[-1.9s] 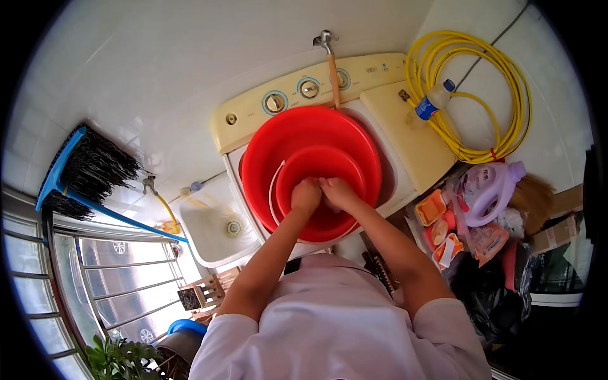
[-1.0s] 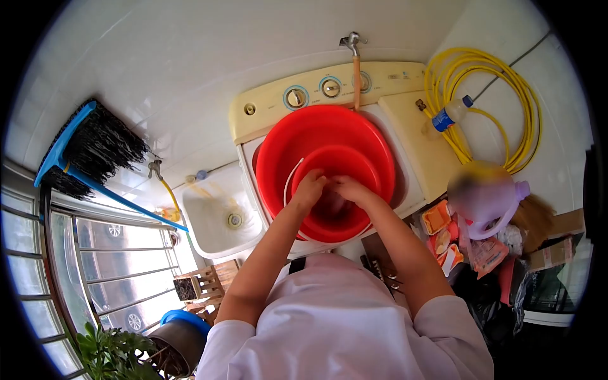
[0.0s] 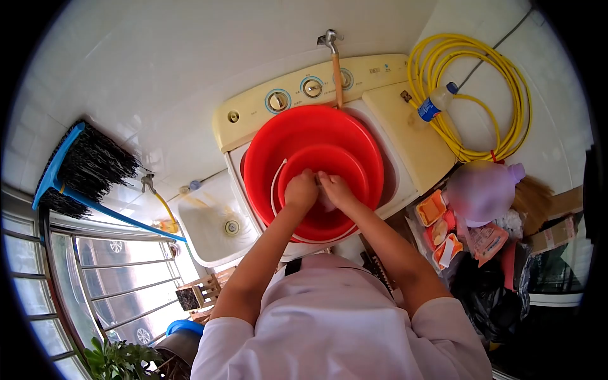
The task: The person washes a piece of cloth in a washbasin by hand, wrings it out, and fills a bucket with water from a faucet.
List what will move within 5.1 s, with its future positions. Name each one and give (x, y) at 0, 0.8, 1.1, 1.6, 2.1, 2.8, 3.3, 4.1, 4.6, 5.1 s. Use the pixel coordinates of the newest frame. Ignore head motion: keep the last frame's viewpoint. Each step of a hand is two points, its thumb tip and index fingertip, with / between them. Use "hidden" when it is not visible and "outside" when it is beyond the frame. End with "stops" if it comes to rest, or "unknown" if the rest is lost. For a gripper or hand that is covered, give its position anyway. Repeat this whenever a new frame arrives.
small pink cloth: (323, 196) (323, 202) (329, 184) (321, 193) (322, 172) (320, 196) (328, 190) (307, 191) (314, 183) (322, 174)
left hand: (316, 176)/(310, 179) (307, 172)/(312, 169) (320, 181)/(315, 181) (321, 169)/(316, 179) (315, 155)/(318, 156) (309, 169)/(314, 169) (330, 177)/(325, 183) (311, 192)/(310, 184) (329, 192)/(326, 185) (314, 165)/(324, 165)
right hand: (322, 172)/(317, 180) (315, 191)/(312, 196) (332, 164)/(324, 173) (326, 171)/(316, 180) (323, 168)/(326, 174) (321, 188)/(316, 194) (328, 166)/(318, 176) (343, 170)/(332, 150) (344, 187)/(331, 170) (325, 185)/(320, 170)

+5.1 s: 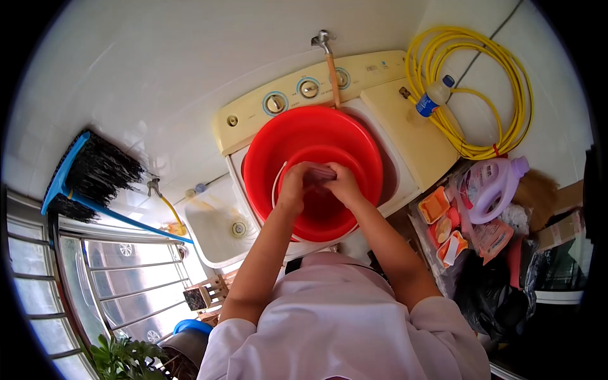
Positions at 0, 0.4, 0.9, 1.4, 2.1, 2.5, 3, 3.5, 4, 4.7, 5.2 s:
small red bucket with white handle: (322, 192) (322, 192) (322, 192) (322, 192) (316, 190) (255, 169) (182, 228) (217, 241) (216, 239) (216, 259) (198, 238)
small pink cloth: (319, 174) (319, 178) (320, 188) (320, 183) (290, 176) (230, 197) (157, 234) hidden hidden hidden hidden
left hand: (309, 166)/(319, 165) (309, 166)/(319, 163) (308, 170)/(319, 172) (306, 172)/(317, 173) (304, 174)/(300, 170) (246, 228)/(247, 217) (166, 247)/(169, 248) (211, 244)/(214, 242) (211, 233)/(215, 232) (203, 248)/(207, 246) (199, 245)/(200, 244)
right hand: (323, 185)/(318, 170) (322, 189)/(319, 167) (319, 165)/(310, 177) (319, 170)/(314, 174) (351, 171)/(352, 154) (291, 124)/(281, 112) (209, 189)/(202, 178) (220, 214)/(211, 213) (224, 216)/(220, 215) (228, 217)/(225, 216) (200, 221)/(215, 233)

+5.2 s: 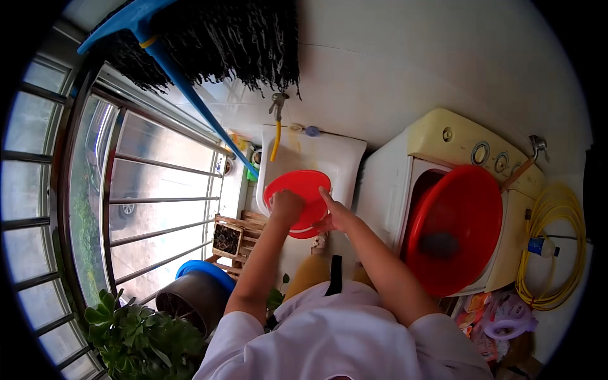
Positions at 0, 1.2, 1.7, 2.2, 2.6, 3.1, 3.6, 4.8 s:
small red bucket with white handle: (298, 201) (287, 169) (286, 173) (287, 167) (289, 167) (290, 168) (288, 171) (294, 227)
left hand: (294, 208)/(293, 207) (291, 107)/(276, 96) (291, 104)/(278, 100) (299, 102)/(278, 100) (296, 100)/(276, 103) (295, 102)/(276, 103) (297, 103)/(274, 105) (264, 176)/(255, 160)
right hand: (321, 189)/(318, 205) (297, 175)/(299, 173) (294, 179)/(299, 174) (295, 173)/(296, 174) (298, 171)/(300, 174) (300, 173)/(302, 175) (297, 174)/(299, 176) (332, 223)/(331, 222)

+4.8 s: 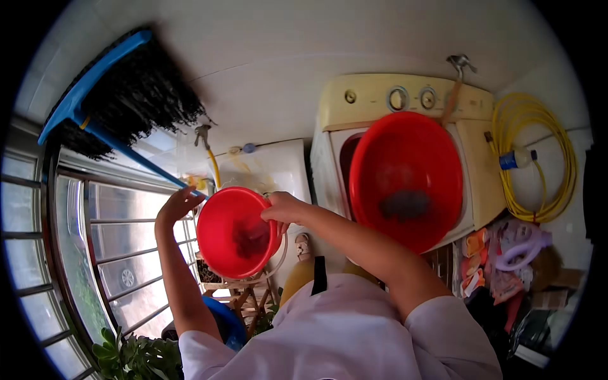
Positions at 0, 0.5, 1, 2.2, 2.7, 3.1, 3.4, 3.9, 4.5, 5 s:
small red bucket with white handle: (238, 233) (395, 219) (420, 206) (424, 209) stops
small pink cloth: (251, 236) (251, 236) (251, 236) (393, 221) (414, 178) (405, 220) (423, 208) (386, 205) (390, 196) (413, 214)
left hand: (202, 199)/(195, 189) (322, 212)/(328, 181) (386, 196)/(381, 181) (390, 197)/(395, 175) (391, 194)/(392, 174) (391, 192)/(390, 176) (389, 193)/(389, 176) (392, 192)/(395, 173) stops
right hand: (267, 217)/(269, 217) (454, 196)/(438, 178) (455, 188)/(454, 176) (393, 225)/(388, 218) (413, 173)/(417, 167) (402, 227)/(399, 221) (425, 203)/(424, 197) (381, 209)/(374, 206) (391, 195)/(384, 188) (411, 223)/(407, 217)

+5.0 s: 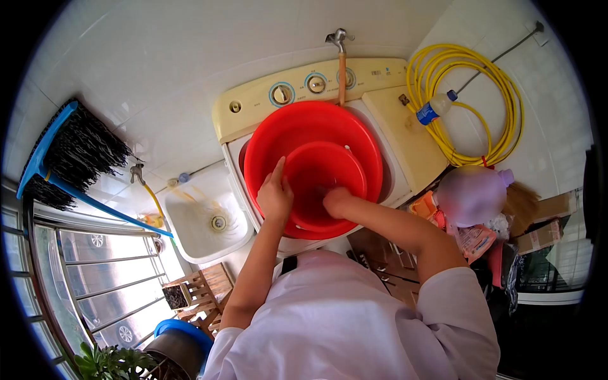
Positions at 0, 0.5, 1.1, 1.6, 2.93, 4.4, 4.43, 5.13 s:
small pink cloth: (328, 196) (316, 174) (316, 174) (301, 184) (316, 180) (314, 176) (315, 174) (320, 185)
right hand: (332, 206)/(329, 201) (308, 177)/(304, 172) (308, 183)/(306, 177) (293, 184)/(287, 184) (318, 164)/(310, 169) (319, 170)/(317, 170) (319, 170)/(319, 168) (309, 187)/(311, 183)

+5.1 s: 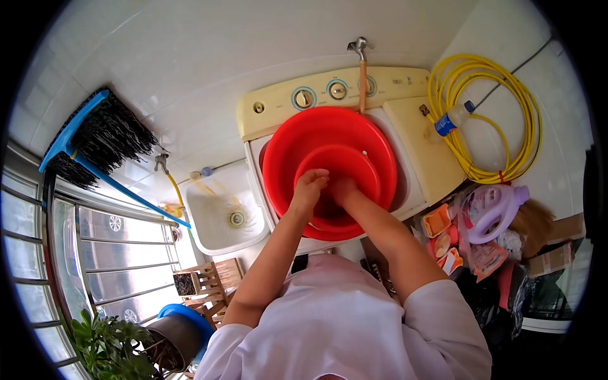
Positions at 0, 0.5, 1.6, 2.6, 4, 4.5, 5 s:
small pink cloth: (335, 188) (344, 172) (342, 184) (338, 189) (339, 165) (286, 142) (257, 144)
left hand: (326, 178)/(328, 172) (331, 196)/(328, 184) (326, 194)/(336, 184) (331, 188)/(328, 187) (342, 182)/(328, 163) (281, 152)/(282, 146) (230, 159)/(232, 153)
right hand: (325, 190)/(327, 186) (353, 165)/(345, 158) (337, 186)/(333, 180) (337, 199)/(340, 191) (340, 189)/(343, 151) (286, 158)/(300, 134) (278, 124)/(278, 121)

